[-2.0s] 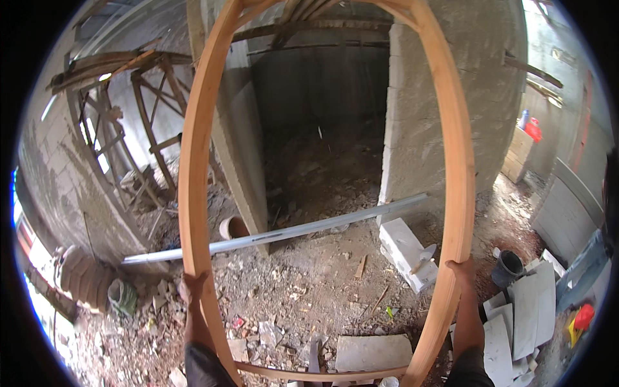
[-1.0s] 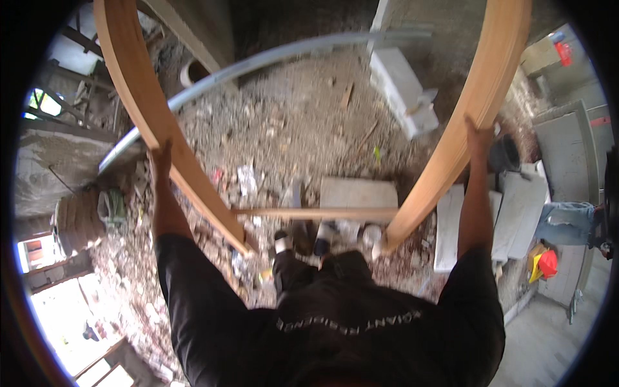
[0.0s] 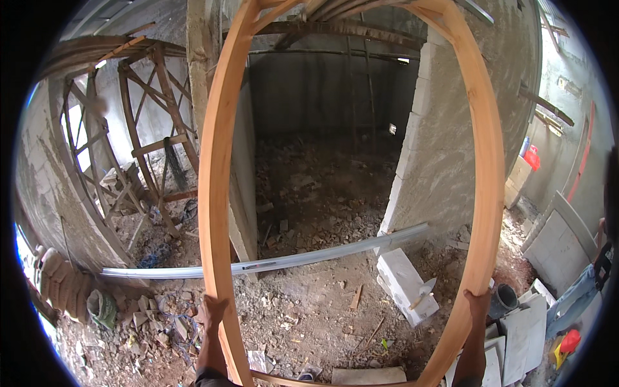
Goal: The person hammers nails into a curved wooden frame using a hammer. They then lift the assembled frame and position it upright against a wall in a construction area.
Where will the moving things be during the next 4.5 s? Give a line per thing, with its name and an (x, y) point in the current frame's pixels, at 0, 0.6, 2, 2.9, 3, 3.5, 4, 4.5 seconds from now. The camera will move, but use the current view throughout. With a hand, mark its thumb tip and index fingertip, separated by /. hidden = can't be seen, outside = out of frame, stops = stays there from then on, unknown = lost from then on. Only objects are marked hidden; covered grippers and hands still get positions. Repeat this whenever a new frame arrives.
wooden door frame: (214, 184) (225, 152) (228, 187) (229, 133) (232, 132) (233, 125) (235, 142) (230, 134)
left hand: (230, 302)/(215, 303) (238, 284)/(224, 281) (237, 261)/(212, 257) (234, 246)/(221, 252) (235, 246)/(221, 251) (234, 249)/(217, 252) (242, 275)/(218, 274) (235, 252)/(217, 251)
right hand: (468, 293)/(482, 286) (458, 279)/(474, 275) (455, 279)/(470, 275) (455, 282)/(473, 278) (455, 282)/(473, 278) (453, 278)/(469, 275) (451, 278)/(470, 271) (455, 275)/(467, 274)

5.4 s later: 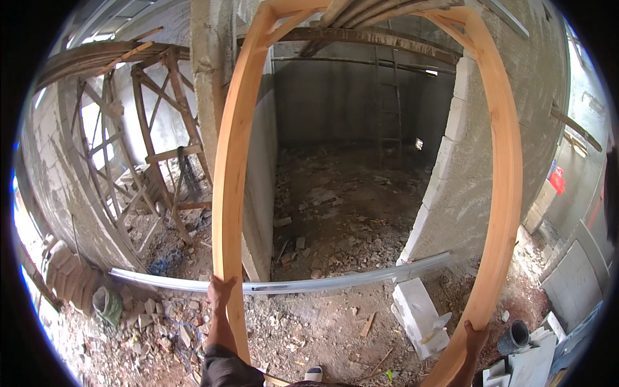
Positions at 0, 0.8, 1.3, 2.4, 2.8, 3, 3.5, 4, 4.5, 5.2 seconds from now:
wooden door frame: (229, 179) (229, 184) (233, 169) (232, 269) (224, 256) (225, 216) (236, 118) (232, 115) (255, 112) (250, 131)
left hand: (235, 280)/(220, 282) (239, 279)/(221, 273) (245, 330)/(226, 330) outside (262, 369)/(254, 369) (233, 319)/(217, 319) (231, 243)/(210, 238) (225, 243)/(206, 239) (217, 249)/(198, 249) (219, 260)/(204, 267)
right hand: (468, 324)/(483, 319) (469, 323)/(483, 317) (466, 324)/(480, 322) (463, 320)/(477, 315) (463, 319)/(477, 314) (466, 321)/(481, 318) (470, 330)/(479, 333) (447, 278)/(454, 274) (488, 240)/(492, 228) (506, 242)/(509, 225)

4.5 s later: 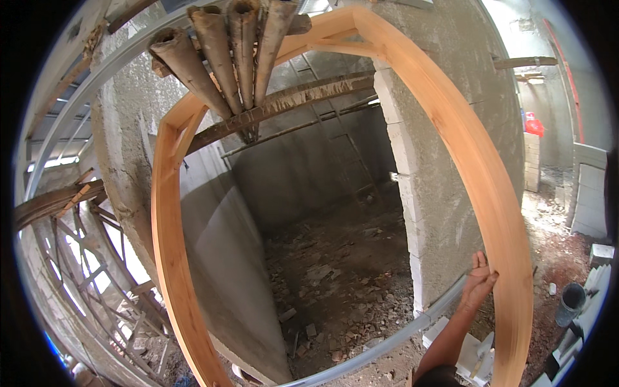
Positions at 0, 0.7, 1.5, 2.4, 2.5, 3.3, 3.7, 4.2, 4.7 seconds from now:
wooden door frame: (171, 256) (176, 279) (178, 249) (184, 276) (198, 271) (179, 227) (171, 206) (174, 210) (177, 227)
left hand: (208, 376)/(192, 378) (215, 385)/outside (217, 369)/(203, 376) (228, 376)/(217, 385) (238, 368)/(229, 379) (209, 319)/(204, 332) (215, 312)/(206, 327) stops
right hand: (496, 275)/(496, 253) (519, 269)/(515, 239) (523, 249)/(520, 216) (495, 170)/(490, 153) (498, 161)/(493, 144) (439, 144)/(443, 133) (423, 149)/(429, 137) (418, 156)/(425, 145) (417, 160)/(413, 154)

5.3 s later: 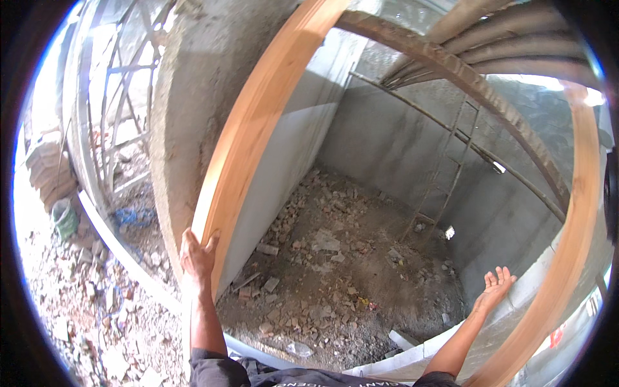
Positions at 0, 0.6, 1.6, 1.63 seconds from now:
wooden door frame: (237, 155) (252, 199) (195, 276) (195, 276)
left hand: (215, 235)/(189, 232) (218, 266)/(196, 255) outside outside
right hand: (513, 278)/(504, 268) (406, 216)/(398, 216) (376, 337)/(380, 343) (375, 334)/(379, 340)

